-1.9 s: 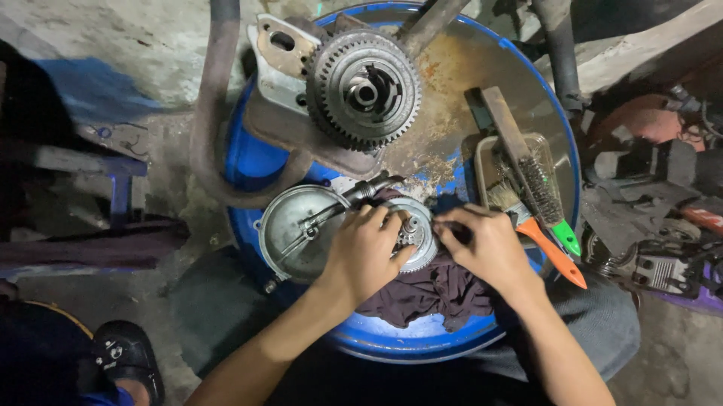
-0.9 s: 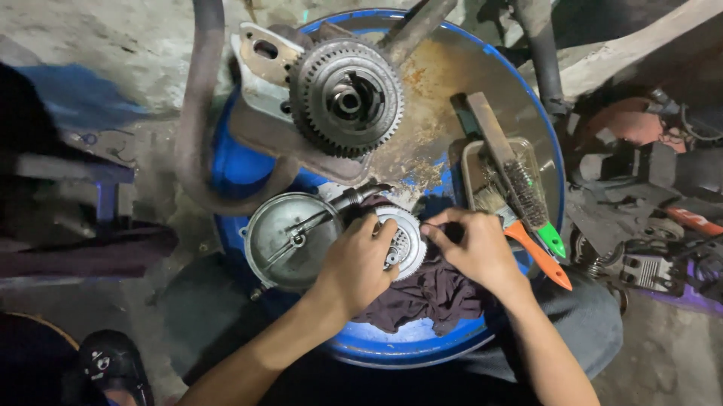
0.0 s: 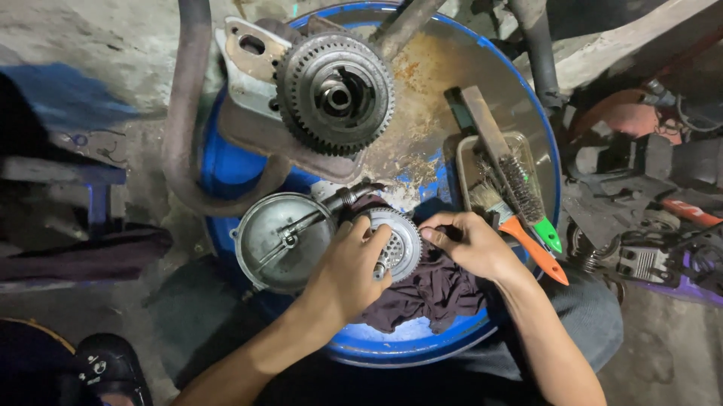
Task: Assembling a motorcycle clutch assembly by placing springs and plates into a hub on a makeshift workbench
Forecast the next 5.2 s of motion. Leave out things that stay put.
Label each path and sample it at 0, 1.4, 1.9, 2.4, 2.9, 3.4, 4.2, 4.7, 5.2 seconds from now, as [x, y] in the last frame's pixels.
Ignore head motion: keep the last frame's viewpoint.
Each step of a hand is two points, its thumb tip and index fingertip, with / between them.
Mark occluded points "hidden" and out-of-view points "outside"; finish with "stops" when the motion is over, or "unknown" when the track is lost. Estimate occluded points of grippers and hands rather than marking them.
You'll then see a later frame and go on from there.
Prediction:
right hand: [426, 231]/[416, 237] [425, 219]/[409, 225] [427, 229]/[414, 231] [427, 218]/[415, 221] [423, 221]/[415, 224] [423, 217]/[414, 219] [419, 215]/[414, 218] [423, 211]/[414, 214] [412, 217]/[409, 220]

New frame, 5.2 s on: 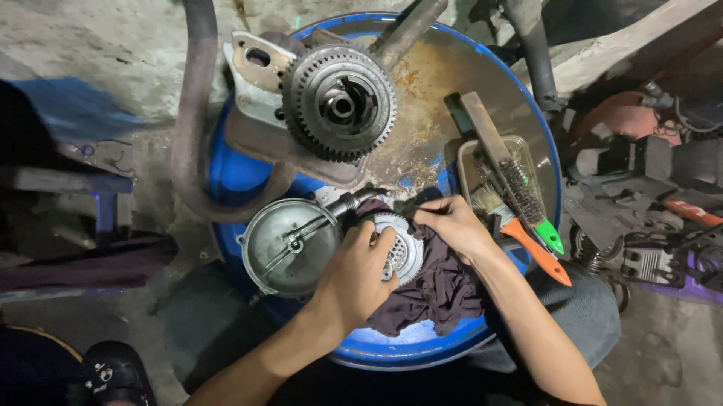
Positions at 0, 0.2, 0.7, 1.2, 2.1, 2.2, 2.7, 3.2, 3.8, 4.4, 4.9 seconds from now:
dark maroon rag: [427, 294] [427, 295] [423, 297] [415, 302] [417, 297] [418, 297] [423, 298] [415, 296] stops
left hand: [388, 275]/[386, 251] [389, 276]/[386, 251] [391, 272]/[385, 243] [394, 259]/[394, 243] [398, 257]/[397, 239] [397, 256]/[395, 238] [415, 302]/[378, 260] [387, 265]/[375, 272] [380, 256]/[372, 238] [367, 248]/[371, 239] [394, 254]/[401, 221]
right hand: [414, 221]/[412, 224] [412, 220]/[414, 222] [412, 213]/[406, 210] [401, 246]/[397, 237] [408, 259]/[402, 266] [411, 265]/[401, 272] [424, 277]/[455, 277] [408, 256]/[430, 258] [405, 240]/[392, 237] [398, 252]/[395, 236] [388, 258]/[383, 235]

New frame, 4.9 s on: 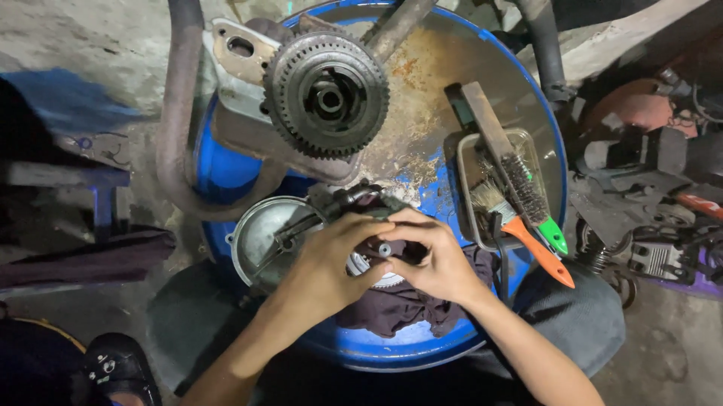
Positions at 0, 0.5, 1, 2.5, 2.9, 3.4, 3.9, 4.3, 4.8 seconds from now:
left hand: [386, 259]/[393, 224] [376, 249]/[382, 236] [375, 226]/[374, 232] [381, 256]/[391, 226] [387, 267]/[388, 229] [394, 258]/[375, 248] [384, 261]/[376, 245] [373, 244]/[380, 240] [379, 252]/[371, 251]
right hand: [380, 262]/[375, 238] [384, 257]/[383, 237] [389, 254]/[393, 237] [395, 253]/[387, 232] [397, 246]/[390, 226] [398, 240]/[412, 233] [398, 239]/[425, 234] [398, 254]/[434, 260] [383, 258]/[377, 229]

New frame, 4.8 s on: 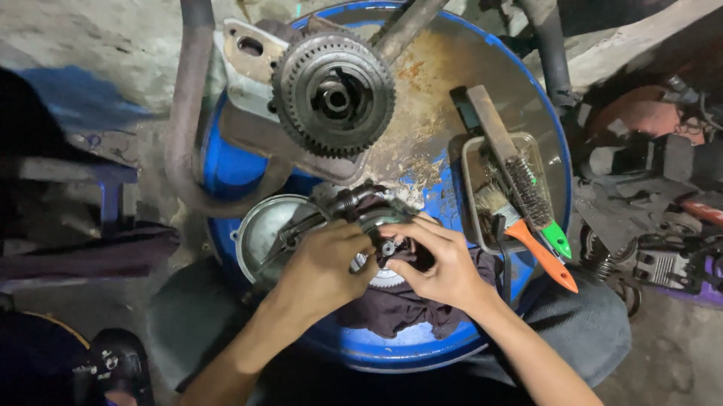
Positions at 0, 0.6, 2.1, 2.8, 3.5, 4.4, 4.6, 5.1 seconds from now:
left hand: [380, 253]/[373, 252] [382, 268]/[367, 272] [366, 272]/[376, 232] [388, 266]/[380, 233] [388, 267]/[377, 243] [387, 274]/[392, 247] [399, 274]/[391, 246] [407, 254]/[380, 234]
right hand: [384, 258]/[378, 229] [401, 252]/[388, 241] [405, 283]/[427, 262] [406, 236]/[427, 229] [389, 232]/[410, 216] [416, 266]/[412, 255] [419, 266]/[416, 262] [417, 266]/[417, 265]

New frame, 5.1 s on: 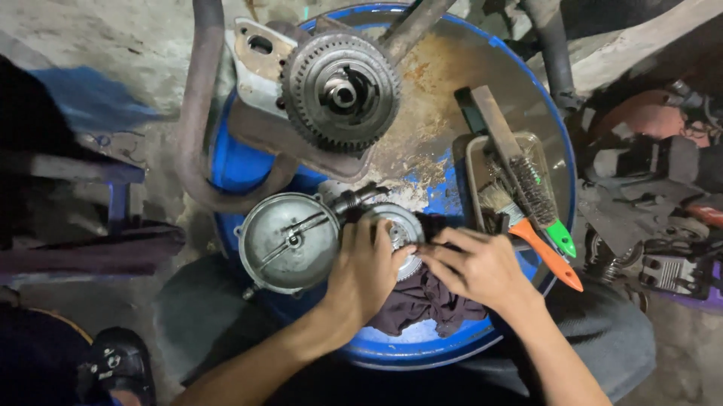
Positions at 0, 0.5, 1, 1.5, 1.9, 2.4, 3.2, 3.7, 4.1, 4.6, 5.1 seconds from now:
dark maroon rag: [420, 299] [403, 301] [402, 307] [399, 305] [402, 303] [404, 303] [411, 303] [420, 299] [415, 300] [413, 300] [408, 306]
left hand: [413, 247]/[386, 227] [388, 254]/[400, 227] [398, 257]/[393, 238] [394, 264]/[394, 238] [393, 263]/[391, 240] [394, 265]/[394, 242] [396, 268]/[396, 234] [397, 269]/[395, 236] [393, 267]/[387, 230] [395, 270]/[391, 228] [397, 274]/[404, 234]
right hand: [422, 258]/[422, 258] [407, 272]/[419, 279] [404, 278]/[414, 284] [404, 273]/[395, 277] [410, 273]/[406, 278] [421, 259]/[416, 268] [412, 248]/[414, 248] [401, 222]/[416, 228] [406, 232]/[407, 232] [417, 250]/[432, 248] [408, 275]/[432, 278]

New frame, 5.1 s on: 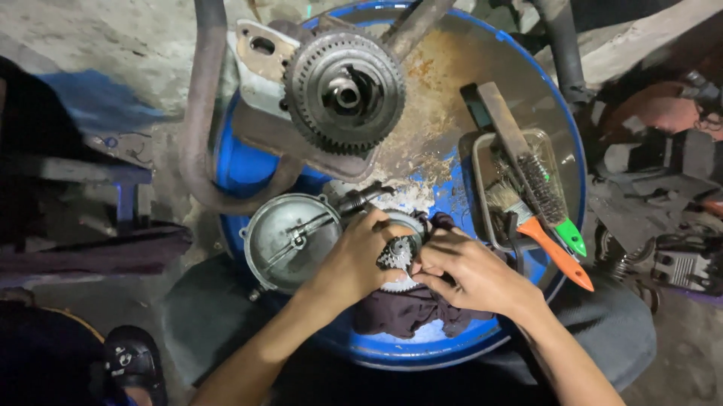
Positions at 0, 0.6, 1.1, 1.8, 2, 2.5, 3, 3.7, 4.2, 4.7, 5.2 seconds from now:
dark maroon rag: [416, 308] [415, 315] [408, 303] [429, 297] [430, 298] [430, 298] [434, 296] [433, 298] stops
left hand: [404, 275]/[411, 235] [400, 303]/[379, 282] [382, 294]/[366, 305] [416, 289]/[400, 298] [417, 294]/[408, 295] [394, 291]/[380, 305] [395, 279]/[383, 295] [391, 282]/[378, 294] [366, 273]/[372, 276] [371, 287]/[383, 282] [361, 275]/[365, 270]
right hand: [415, 277]/[440, 280] [414, 287]/[413, 288] [419, 295]/[416, 285] [420, 263]/[419, 246] [430, 267]/[430, 262] [425, 264]/[425, 260] [433, 228]/[439, 224] [427, 242]/[426, 235] [430, 237]/[430, 233] [433, 227]/[436, 225] [430, 242]/[428, 245]

